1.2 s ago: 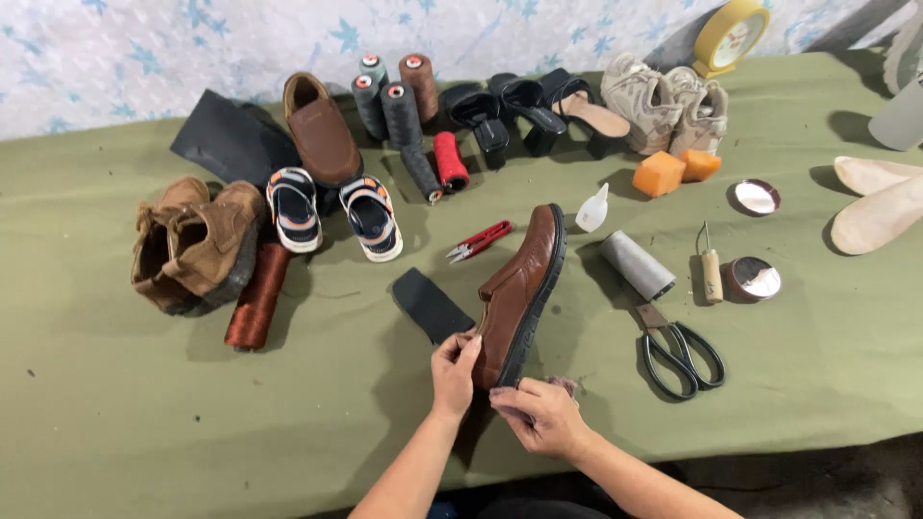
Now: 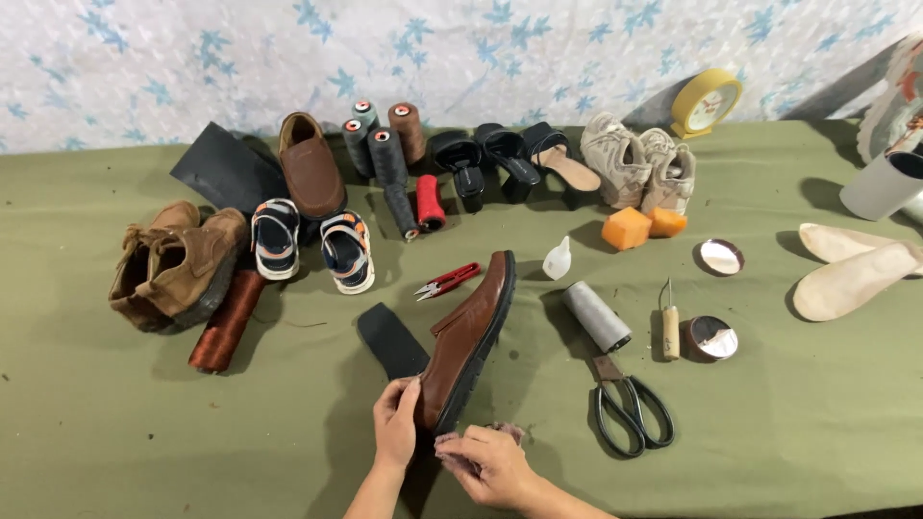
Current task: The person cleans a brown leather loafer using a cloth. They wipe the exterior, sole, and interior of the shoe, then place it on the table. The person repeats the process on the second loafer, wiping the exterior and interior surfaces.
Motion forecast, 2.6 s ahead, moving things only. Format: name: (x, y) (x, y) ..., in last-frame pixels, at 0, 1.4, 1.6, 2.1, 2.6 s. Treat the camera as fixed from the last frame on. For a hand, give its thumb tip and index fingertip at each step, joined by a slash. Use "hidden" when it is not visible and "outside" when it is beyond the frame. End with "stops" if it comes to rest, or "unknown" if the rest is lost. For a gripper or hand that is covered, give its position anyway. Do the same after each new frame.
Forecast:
small pinkish cloth: (483, 440) hidden (501, 429) (511, 438) (511, 341)
left hand: (413, 380)/(422, 392) (411, 393)/(407, 419) (410, 390)/(408, 418) (435, 389)/(436, 370) (453, 360)/(471, 335)
right hand: (445, 455)/(438, 449) (494, 426)/(489, 428) (490, 428)/(487, 431) (512, 432)/(504, 428) (512, 324)/(503, 313)

